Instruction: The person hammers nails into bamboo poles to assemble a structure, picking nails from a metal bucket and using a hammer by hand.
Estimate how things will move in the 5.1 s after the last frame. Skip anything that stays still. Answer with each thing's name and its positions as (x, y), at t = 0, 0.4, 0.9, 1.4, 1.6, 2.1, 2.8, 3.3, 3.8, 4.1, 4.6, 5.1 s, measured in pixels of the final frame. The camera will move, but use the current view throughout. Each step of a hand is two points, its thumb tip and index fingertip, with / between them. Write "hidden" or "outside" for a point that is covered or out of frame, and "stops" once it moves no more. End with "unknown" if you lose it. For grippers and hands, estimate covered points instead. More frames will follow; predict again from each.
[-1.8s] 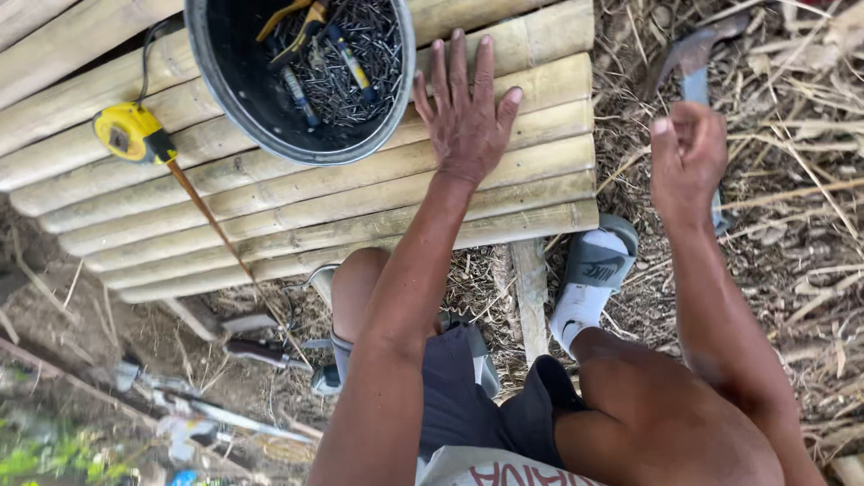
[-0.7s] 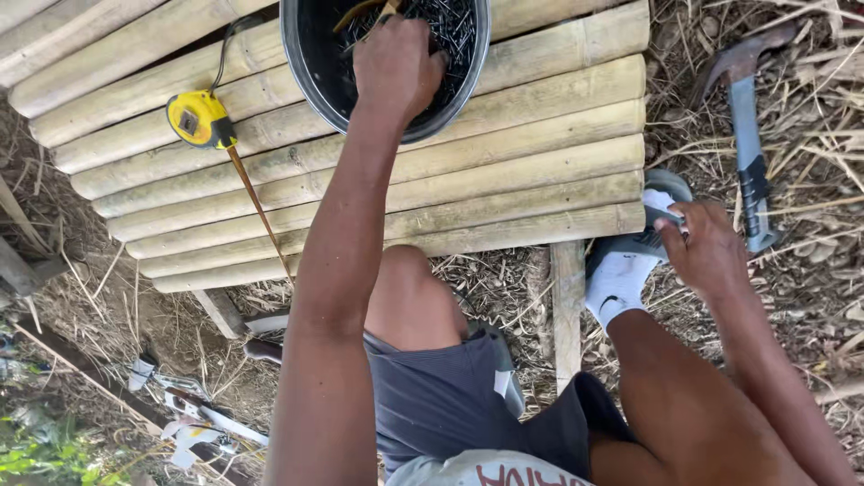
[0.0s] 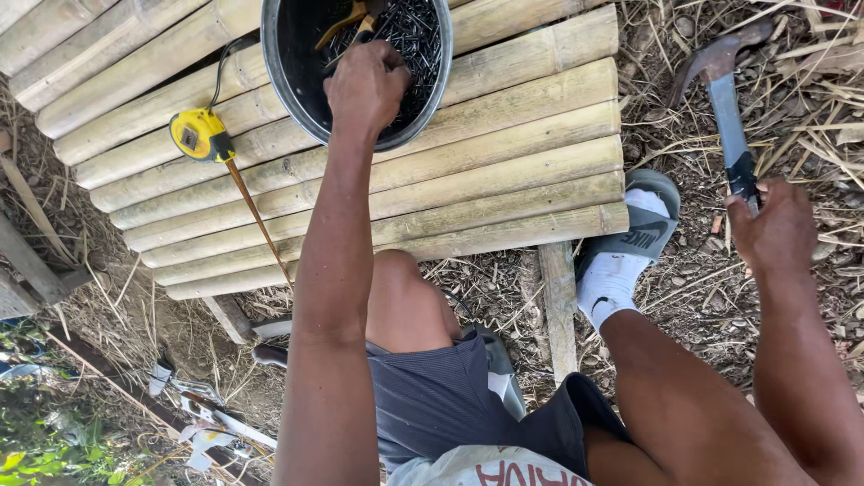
claw hammer with gray-blue handle: (728, 119) (721, 118) (723, 118) (723, 127) (741, 145) (696, 144) (638, 113) (626, 155) (631, 159) (621, 153) (664, 182) (649, 185)
small steel nail: hidden hidden hidden (468, 107) (544, 130) (631, 220) (540, 121) (537, 87) (543, 86) (540, 88) hidden hidden
left hand: (402, 75)/(400, 70) (371, 78)/(359, 58) (400, 49)/(389, 48) (446, 99)/(450, 114) (528, 114)/(524, 126) (631, 206)/(625, 213) (543, 115)/(546, 122) (539, 96)/(530, 88) (546, 95)/(534, 89) (545, 95)/(533, 91) (526, 86)/(519, 64) (529, 68)/(511, 25)
right hand: (739, 203)/(771, 194) (723, 217)/(760, 204) (723, 216)/(759, 204) (713, 222)/(732, 206) (694, 231)/(705, 230) (642, 232)/(645, 230) (629, 210)/(643, 195) (647, 249)/(672, 220) (644, 241)/(678, 214) (645, 238)/(671, 220) (678, 265)/(700, 260) (716, 237)/(737, 234)

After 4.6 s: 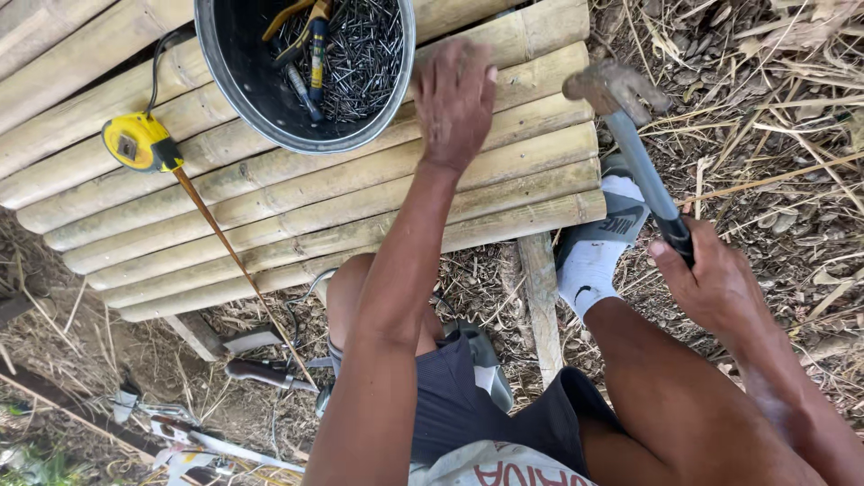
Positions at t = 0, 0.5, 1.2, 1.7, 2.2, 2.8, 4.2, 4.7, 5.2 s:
claw hammer with gray-blue handle: (637, 162) (617, 164) (619, 161) (627, 181) (591, 148) (614, 148) (618, 160) (626, 89) (623, 69)
left hand: (495, 69)/(487, 45) (497, 49)/(476, 2) (481, 50)/(470, 1) (481, 44)/outside (482, 52)/outside (484, 47)/outside outside outside outside
right hand: (658, 247)/(678, 240) (690, 215)/(710, 211) (629, 230)/(646, 232) (608, 216)/(616, 203) (609, 208)/(622, 209) (638, 193)/(646, 212) (663, 193)/(675, 197) (693, 112)/(707, 111) (630, 125)/(653, 133)

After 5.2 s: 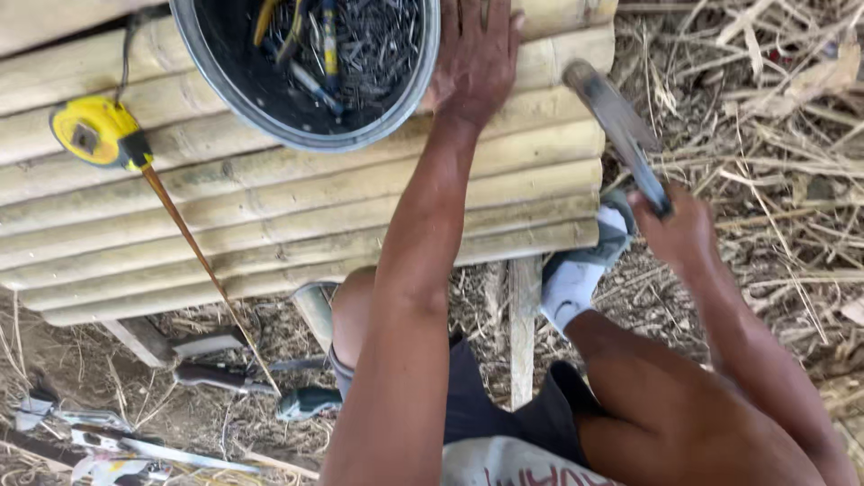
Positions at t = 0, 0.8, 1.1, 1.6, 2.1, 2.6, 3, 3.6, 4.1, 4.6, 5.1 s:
claw hammer with gray-blue handle: (630, 151) (624, 164) (613, 187) (620, 195) (625, 191) (626, 170) (603, 175) (600, 170) (581, 159) (619, 163) (626, 185)
small steel nail: hidden hidden hidden (391, 59) (517, 155) (540, 89) (537, 89) (535, 87) hidden hidden hidden
left hand: (516, 26)/outside (370, 70)/(364, 56) (395, 42)/(374, 40) (372, 46)/(376, 47) (516, 167)/(515, 157) (542, 97)/(536, 85) (539, 95)/(534, 82) (527, 95)/(526, 84) (490, 38)/(483, 17) (489, 40)/(485, 15) (490, 45)/(480, 4)
right hand: (634, 203)/(650, 211) (628, 225)/(641, 240) (618, 247)/(633, 254) (621, 255)/(635, 265) (619, 262)/(628, 268) (622, 258)/(638, 254) (609, 246)/(627, 230) (607, 244)/(620, 239) (593, 225)/(611, 225) (603, 224)/(617, 223) (606, 224)/(616, 213)

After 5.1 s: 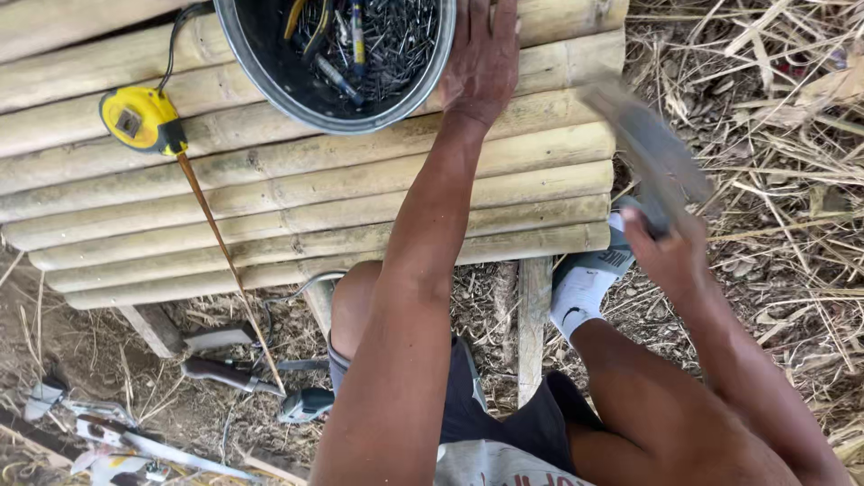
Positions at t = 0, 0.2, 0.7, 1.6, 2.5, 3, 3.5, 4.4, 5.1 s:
claw hammer with gray-blue handle: (652, 169) (647, 114) (646, 130) (613, 187) (610, 210) (612, 209) (620, 165) (639, 70) (676, 69)
small steel nail: hidden hidden hidden hidden (396, 18) (553, 7) hidden hidden hidden
left hand: (513, 25)/outside (511, 25)/outside (510, 35)/outside (539, 111)/(538, 91) (393, 17)/(387, 16) (548, 20)/(551, 12) outside outside (507, 28)/outside
right hand: (631, 209)/(641, 198) (634, 215)/(651, 219) (635, 212)/(649, 215) (621, 250)/(638, 254) (624, 261)/(645, 272) (623, 261)/(638, 262) (633, 239)/(647, 243) (637, 164)/(656, 168) (642, 152)/(662, 157)

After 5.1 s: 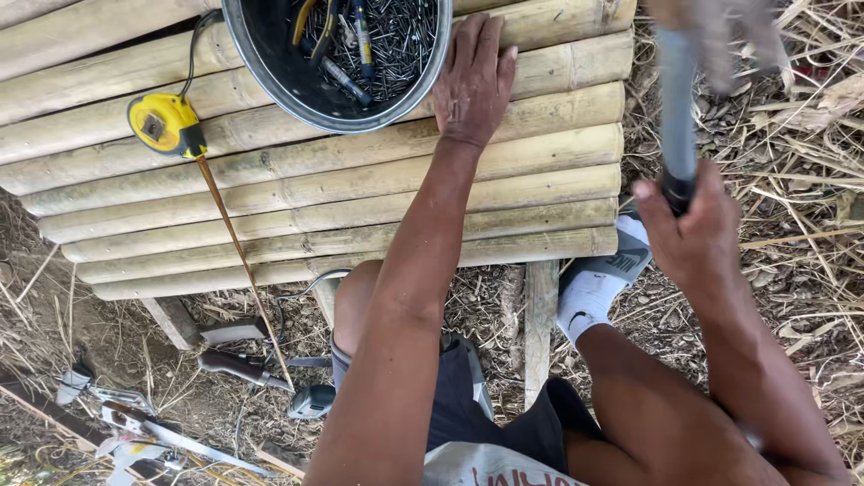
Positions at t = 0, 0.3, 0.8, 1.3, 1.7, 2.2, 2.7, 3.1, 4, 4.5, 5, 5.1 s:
claw hammer with gray-blue handle: (676, 101) (718, 94) (689, 112) (623, 87) (724, 118) (637, 71) (658, 86) (715, 102) (645, 143) (321, 133) (316, 136) (304, 142)
metal bucket of nails: (337, 38) (337, 38) (337, 38) (337, 38) (337, 38) (337, 38) (400, 57) (517, 79) (500, 72) stops
left hand: (512, 49)/(499, 16) (510, 51)/(498, 19) (512, 48)/(501, 18) (513, 39)/(502, 10) (506, 41)/(493, 11) (505, 71)/(495, 34) (421, 147)/(426, 139) (504, 178)/(512, 145) (227, 138)/(215, 121) (213, 103)/(218, 128) (255, 103)/(240, 108) (264, 127)/(227, 118)
right hand: (639, 181)/(660, 186) (661, 187)/(676, 191) (643, 173)/(659, 177) (635, 166)/(658, 164) (644, 168)/(658, 166) (631, 164)/(650, 169) (631, 181)/(646, 190) (653, 197)/(667, 208) (620, 259)/(647, 274) (359, 233)/(375, 230) (353, 217)/(373, 217) (341, 216)/(364, 215)

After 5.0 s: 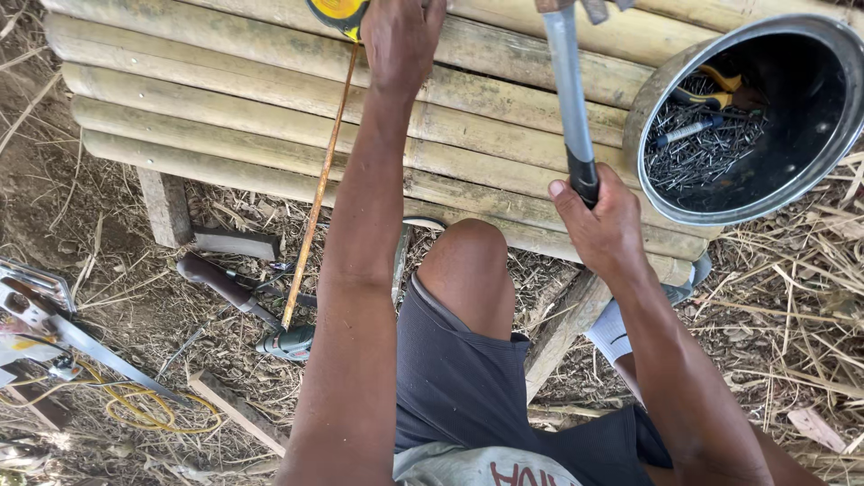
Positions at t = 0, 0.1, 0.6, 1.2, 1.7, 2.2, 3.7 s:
claw hammer with gray-blue handle: (568, 81) (556, 80) (523, 25) (499, 55) (522, 70) (566, 134) (532, 125)
left hand: outside (441, 30)/outside (408, 44)/(379, 0) (393, 52)/(373, 5) (395, 44)/outside (396, 34)/outside (726, 160)/(723, 165)
right hand: (553, 184)/(572, 194) (547, 178)/(568, 187) (521, 126)/(543, 141) (515, 128)/(534, 133) (527, 153)/(549, 156) (567, 199)/(580, 205) (556, 207)/(567, 204)

